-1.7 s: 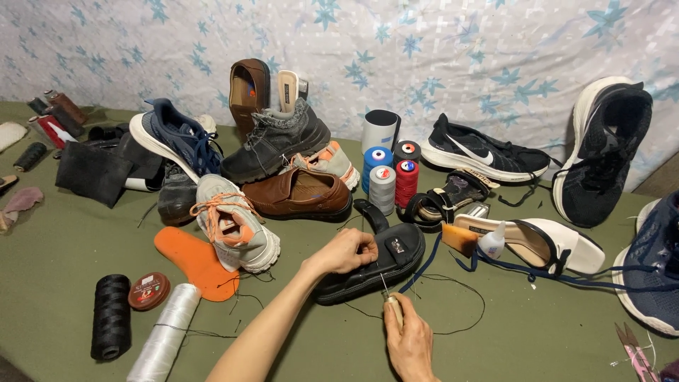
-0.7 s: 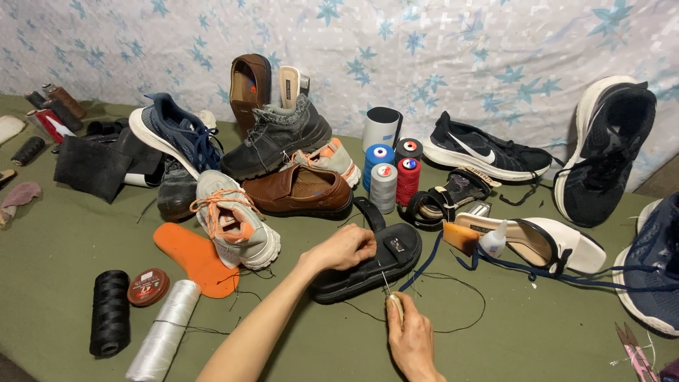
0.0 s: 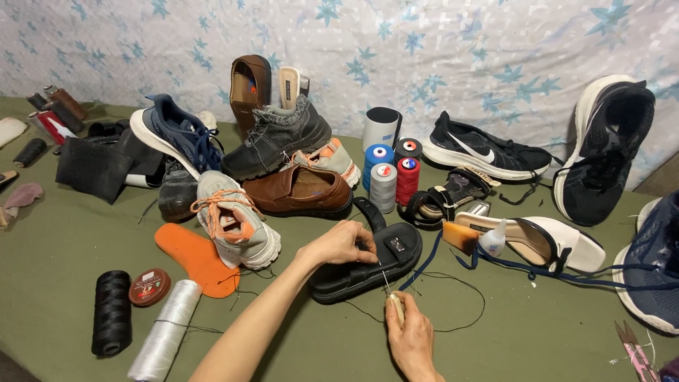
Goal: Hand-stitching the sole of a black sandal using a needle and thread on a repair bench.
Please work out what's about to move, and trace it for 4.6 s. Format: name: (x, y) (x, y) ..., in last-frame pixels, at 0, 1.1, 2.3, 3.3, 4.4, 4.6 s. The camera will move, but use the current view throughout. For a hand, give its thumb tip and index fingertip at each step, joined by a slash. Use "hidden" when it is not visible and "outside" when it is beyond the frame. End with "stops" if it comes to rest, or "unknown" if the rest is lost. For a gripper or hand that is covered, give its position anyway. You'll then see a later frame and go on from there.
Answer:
black sandal: (369, 264) (369, 262) (369, 260) (371, 261) (356, 273) (355, 272)
left hand: (376, 263)/(372, 256) (371, 260)/(369, 264) (370, 267)/(369, 272) (372, 256)/(368, 259) (359, 258)/(359, 263) (360, 259)/(360, 262)

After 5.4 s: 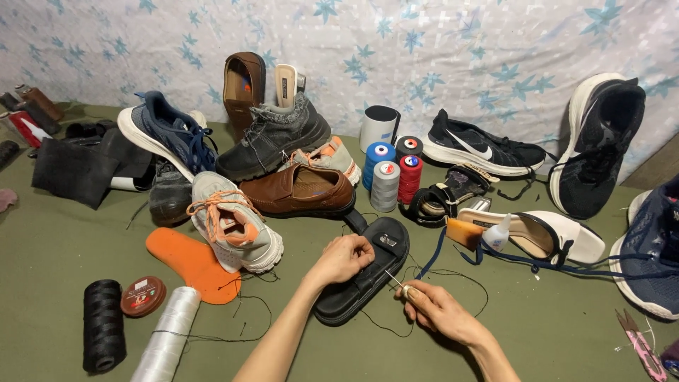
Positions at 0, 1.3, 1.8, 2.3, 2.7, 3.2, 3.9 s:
black sandal: (364, 271) (367, 269) (367, 270) (367, 268) (364, 256) (413, 282) (414, 286)
wooden-handled stitching awl: (405, 290) (412, 285) (412, 286) (409, 281) (403, 280) (439, 334) (425, 340)
black stitching thread: (472, 291) (476, 288) (476, 289) (477, 290) (485, 299) (485, 299) (494, 307)
left hand: (370, 256)/(369, 260) (375, 254)/(375, 258) (374, 255)/(372, 258) (363, 256)/(368, 251) (361, 288)/(363, 252) (395, 308)/(412, 289) (406, 293)/(421, 287)
right hand: (408, 288)/(395, 300) (410, 287)/(405, 297) (409, 288)/(403, 295) (407, 291)/(410, 281) (402, 288)/(409, 281) (439, 351)/(441, 289) (426, 354)/(431, 303)

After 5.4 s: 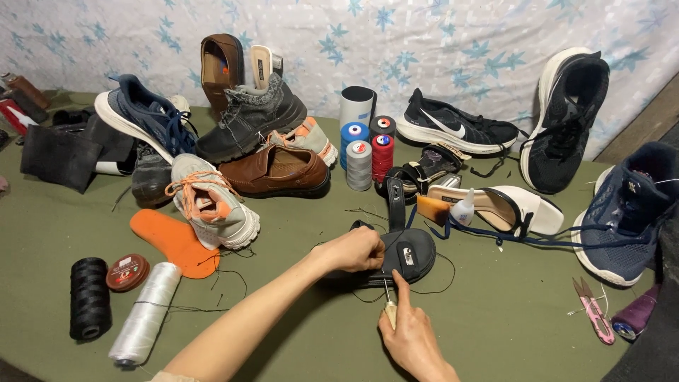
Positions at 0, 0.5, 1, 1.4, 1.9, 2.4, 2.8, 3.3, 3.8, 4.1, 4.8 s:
black sandal: (380, 259) (379, 259) (379, 261) (373, 263) (370, 264) (371, 264) (371, 262) (370, 261) (370, 260) (369, 257) (367, 244)
wooden-handled stitching awl: (389, 308) (389, 308) (388, 309) (384, 311) (387, 313) (387, 314) (389, 311) (391, 310) (392, 309) (392, 304) (386, 287)
right hand: (387, 314)/(396, 272) (386, 316)/(394, 271) (387, 320)/(393, 272) (384, 322)/(386, 274) (385, 320)/(386, 276) (384, 320)/(389, 274) (385, 318)/(393, 270) (384, 313)/(393, 311) (391, 316)/(385, 268) (392, 312)/(388, 267) (385, 295)/(383, 253)

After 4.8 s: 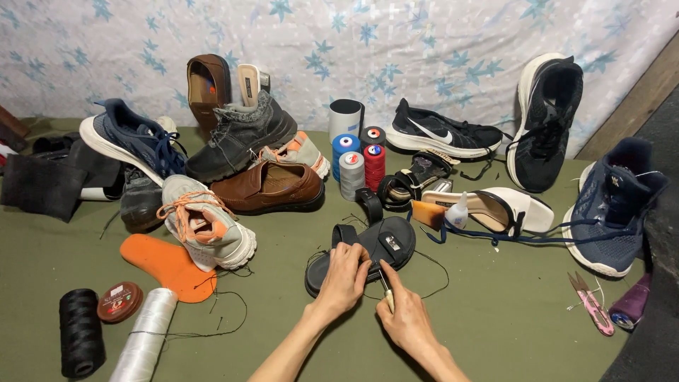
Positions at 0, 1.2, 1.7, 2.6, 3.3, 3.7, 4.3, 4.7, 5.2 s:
left hand: (368, 262)/(365, 265) (363, 263)/(369, 255) (368, 254)/(362, 256) (366, 249)/(355, 255) (371, 293)/(365, 266) (372, 280)/(363, 270) stops
right hand: (388, 304)/(382, 262) (388, 306)/(382, 263) (388, 305)/(383, 263) (388, 306)/(383, 261) (387, 304)/(383, 264) (390, 305)/(385, 263) (390, 302)/(396, 292) (389, 304)/(392, 297) (388, 295)/(381, 308)

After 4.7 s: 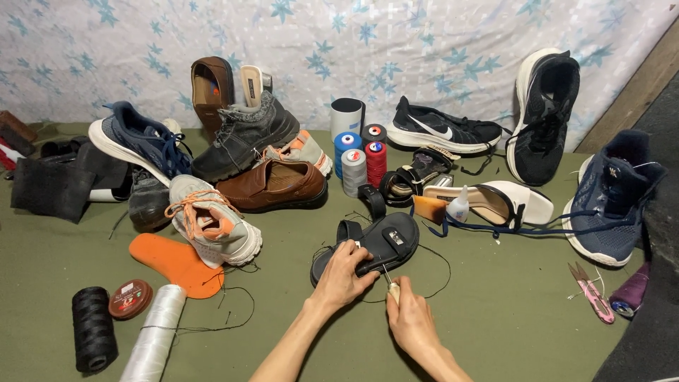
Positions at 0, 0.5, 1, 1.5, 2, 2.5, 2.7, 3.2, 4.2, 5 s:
black sandal: (368, 249) (368, 249) (368, 250) (370, 249) (370, 248) (371, 248) (370, 246) (339, 228) (346, 220) (342, 224)
wooden-handled stitching awl: (394, 289) (392, 289) (389, 290) (390, 293) (391, 293) (390, 293) (398, 303) (401, 287) (393, 276) (392, 277)
black stitching thread: (448, 274) (448, 274) (449, 274) (450, 274) (450, 274) (451, 274) (453, 274) (424, 258) (422, 248) (419, 240)
left hand: (376, 273)/(368, 261) (377, 273)/(369, 261) (376, 273)/(369, 261) (377, 274)/(371, 257) (378, 273)/(371, 253) (378, 272)/(372, 252) (379, 268)/(373, 248) (333, 232)/(342, 227) (345, 202)/(342, 206) (323, 167)/(325, 161)
right hand: (391, 296)/(394, 290) (390, 287)/(384, 300) (388, 288)/(381, 299) (388, 295)/(387, 307) (389, 297)/(386, 308) (390, 291)/(379, 300) (394, 308)/(403, 317) (398, 292)/(398, 288) (388, 280)/(394, 272) (386, 280)/(394, 274)

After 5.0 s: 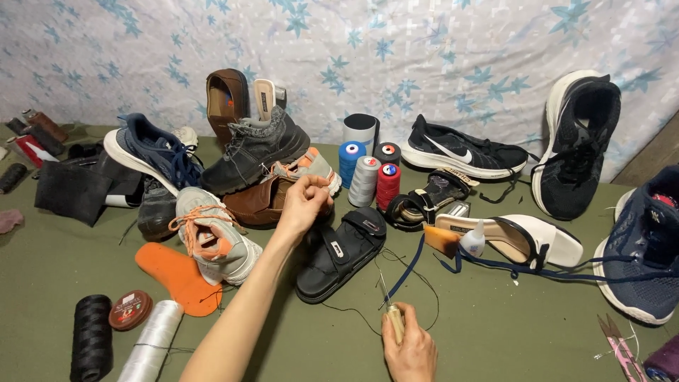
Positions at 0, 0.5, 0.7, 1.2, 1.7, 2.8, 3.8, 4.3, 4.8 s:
black sandal: (341, 255) (342, 252) (344, 253) (342, 253) (339, 257) (342, 255) (344, 282) stops
wooden-handled stitching awl: (393, 314) (392, 315) (392, 315) (391, 316) (391, 315) (393, 315) (391, 297) (376, 296) (374, 291)
black stitching thread: (421, 282) (418, 281) (418, 281) (417, 281) (408, 282) (364, 334) stops
left hand: (324, 192)/(328, 186) (363, 247)/(357, 251) (352, 236)/(350, 243) (355, 239)/(351, 243) (331, 202)/(333, 195) (351, 277)/(348, 252) (344, 296)/(346, 274) stops
right hand: (385, 318)/(395, 310) (385, 319)/(395, 312) (385, 319)/(394, 312) (384, 321)/(393, 312) (385, 321)/(391, 313) (387, 321)/(393, 314) (389, 304)/(391, 293) (376, 300)/(386, 311) (374, 297)/(385, 303)

